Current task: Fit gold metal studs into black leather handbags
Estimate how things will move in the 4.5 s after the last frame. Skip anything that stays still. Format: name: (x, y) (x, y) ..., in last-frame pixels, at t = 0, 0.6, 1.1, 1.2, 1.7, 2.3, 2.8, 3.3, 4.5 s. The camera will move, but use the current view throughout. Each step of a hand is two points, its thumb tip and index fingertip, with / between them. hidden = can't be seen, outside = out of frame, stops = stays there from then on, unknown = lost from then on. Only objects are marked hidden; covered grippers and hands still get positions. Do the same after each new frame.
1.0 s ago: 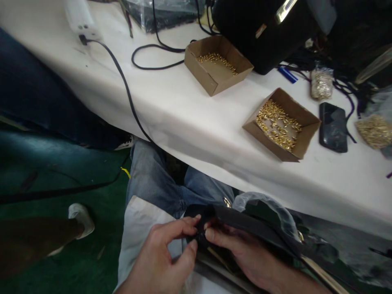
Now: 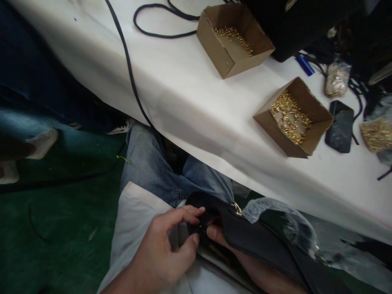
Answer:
black leather handbag with gold clasp: (257, 249) (266, 257) (252, 251) (252, 246) (250, 234) stops
left hand: (191, 235)/(200, 223) (202, 240)/(203, 230) (193, 220)/(200, 214) (190, 211)/(199, 204) (193, 216)/(199, 199) (189, 223)/(200, 206) (189, 218)/(203, 209) (190, 217)/(203, 210) (195, 211)/(207, 207)
right hand: (213, 227)/(210, 225) (218, 245)/(221, 241) (200, 224)/(208, 229) (196, 216)/(202, 223) (207, 204)/(200, 201) (208, 211)/(207, 216) (209, 220)/(201, 218) (211, 226)/(200, 228) (212, 217)/(205, 228)

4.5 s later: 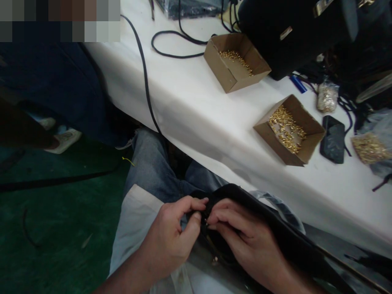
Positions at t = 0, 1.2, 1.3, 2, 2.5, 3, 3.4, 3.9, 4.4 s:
black leather handbag with gold clasp: (254, 237) (253, 240) (252, 238) (249, 235) (249, 234) (256, 241) (259, 248) (256, 247) (253, 247)
left hand: (199, 213)/(211, 210) (197, 217)/(206, 222) (196, 219)/(207, 222) (195, 240)/(211, 232) (195, 238)/(214, 231) (201, 263)/(215, 240) (199, 270)/(207, 239) (197, 269)/(206, 239) (195, 252)/(205, 233)
right hand: (216, 219)/(210, 229) (218, 222)/(208, 227) (218, 222)/(209, 226) (220, 227)/(208, 230) (220, 225)/(213, 229) (221, 238)/(214, 237) (218, 262)/(219, 244) (225, 254)/(216, 239) (220, 251)/(212, 233)

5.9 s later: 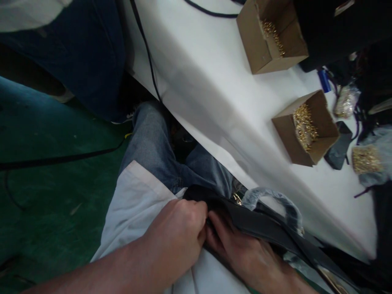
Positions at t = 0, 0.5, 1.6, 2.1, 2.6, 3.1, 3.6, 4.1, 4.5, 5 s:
black leather handbag with gold clasp: (257, 235) (258, 236) (250, 220) (242, 217) (237, 217) stops
left hand: (194, 220)/(201, 227) (191, 220)/(198, 223) (195, 195)/(201, 197) (196, 193)/(208, 191) (199, 184)/(206, 184) (199, 182)/(203, 185) (198, 187)/(203, 188) (194, 188)/(203, 189) (191, 189)/(202, 191) (192, 191)/(202, 195)
right hand: (209, 227)/(208, 217) (211, 225)/(208, 218) (210, 204)/(206, 210) (212, 203)/(210, 208) (212, 194)/(208, 198) (207, 191)/(206, 196) (204, 195)/(206, 199) (205, 197)/(206, 201) stops

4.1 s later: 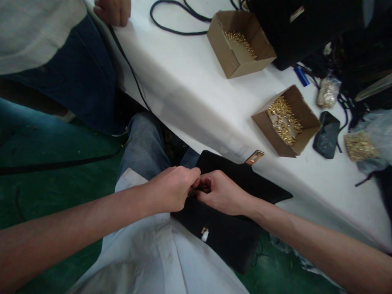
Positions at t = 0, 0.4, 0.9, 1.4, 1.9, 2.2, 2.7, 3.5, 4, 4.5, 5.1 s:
left hand: (185, 189)/(193, 189) (183, 190)/(192, 190) (184, 192)/(192, 194) (186, 189)/(188, 192) (183, 194)/(189, 197) (183, 194)/(189, 198) (178, 201)/(188, 200) (187, 194)/(189, 192) (185, 191)/(189, 195) (187, 189)/(189, 196) (184, 196)/(186, 197)
right hand: (196, 196)/(197, 200) (198, 197)/(193, 201) (197, 197)/(196, 202) (198, 198)/(195, 203) (196, 201)/(190, 205) (195, 201)/(191, 206) (197, 204)/(190, 208) (193, 205)/(190, 205) (191, 197)/(198, 212) (190, 198)/(195, 209) (191, 196)/(197, 207)

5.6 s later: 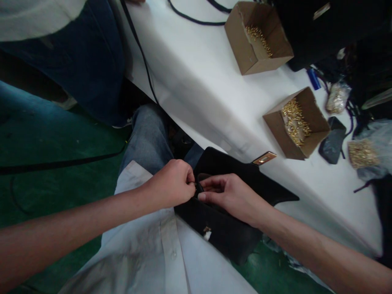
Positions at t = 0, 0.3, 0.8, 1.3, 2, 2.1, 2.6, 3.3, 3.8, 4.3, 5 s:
left hand: (190, 186)/(193, 191) (189, 186)/(193, 191) (188, 187)/(193, 191) (189, 192)/(193, 192) (192, 190)/(195, 191) (192, 191)/(195, 191) (192, 188)/(194, 187) (194, 185)/(203, 182) (195, 185)/(202, 185) (195, 186)/(202, 189) (198, 189)/(202, 192)
right hand: (199, 198)/(196, 198) (198, 193)/(198, 200) (201, 193)/(198, 198) (202, 193)/(202, 199) (203, 196)/(203, 201) (203, 196)/(203, 201) (203, 194)/(203, 199) (202, 194)/(200, 197) (199, 192)/(199, 194) (202, 190)/(201, 196) (204, 193)/(202, 197)

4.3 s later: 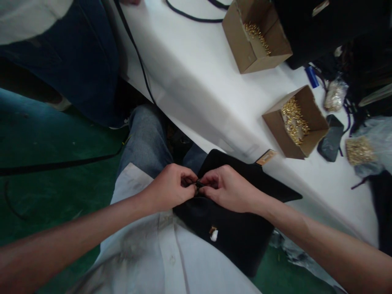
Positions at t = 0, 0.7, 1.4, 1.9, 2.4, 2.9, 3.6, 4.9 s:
black leather handbag with gold clasp: (228, 215) (228, 214) (227, 214) (230, 217) (233, 223) (235, 220) (238, 220) (245, 190)
left hand: (195, 188)/(202, 190) (198, 191)/(202, 194) (199, 192)/(200, 194) (199, 194)/(202, 197) (205, 196)/(206, 199) (206, 192)/(205, 194) (216, 175)/(216, 176) (211, 182)/(207, 179)
right hand: (202, 191)/(201, 198) (204, 195)/(202, 199) (205, 196)/(204, 202) (245, 222)/(241, 226) (243, 221)/(243, 227) (214, 200)/(211, 201) (217, 180)/(211, 180) unknown

